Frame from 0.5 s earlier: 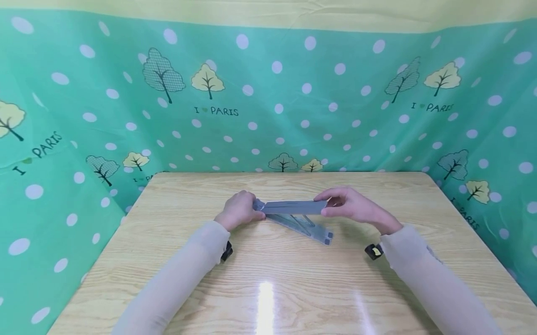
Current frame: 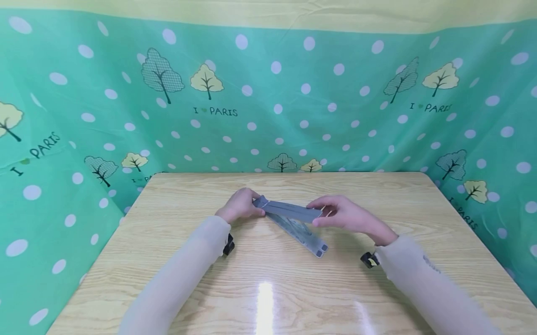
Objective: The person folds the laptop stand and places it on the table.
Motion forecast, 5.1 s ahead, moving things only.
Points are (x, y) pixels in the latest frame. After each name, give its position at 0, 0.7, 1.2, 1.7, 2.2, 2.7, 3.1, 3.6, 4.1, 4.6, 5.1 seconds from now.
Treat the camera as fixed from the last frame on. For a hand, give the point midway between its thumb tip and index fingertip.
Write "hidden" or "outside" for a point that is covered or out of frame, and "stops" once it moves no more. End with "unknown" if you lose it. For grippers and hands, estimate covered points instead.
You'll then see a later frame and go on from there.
left hand: (259, 206) (262, 204) (265, 202) (269, 201) (272, 200) (274, 200) (274, 200) (271, 199) (268, 218) (272, 232) (276, 237)
right hand: (308, 216) (300, 226) (293, 229) (291, 231) (288, 232) (288, 232) (287, 232) (293, 223) (303, 214) (297, 230) (291, 233)

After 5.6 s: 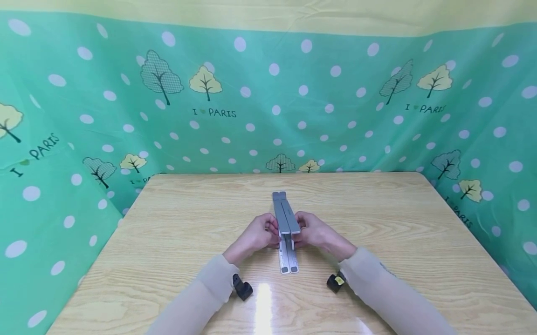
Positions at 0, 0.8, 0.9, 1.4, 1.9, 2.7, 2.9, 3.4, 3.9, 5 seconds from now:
right hand: (288, 235) (289, 232) (290, 231) (289, 227) (289, 227) (289, 228) (289, 228) (289, 229) (291, 227) (292, 224)

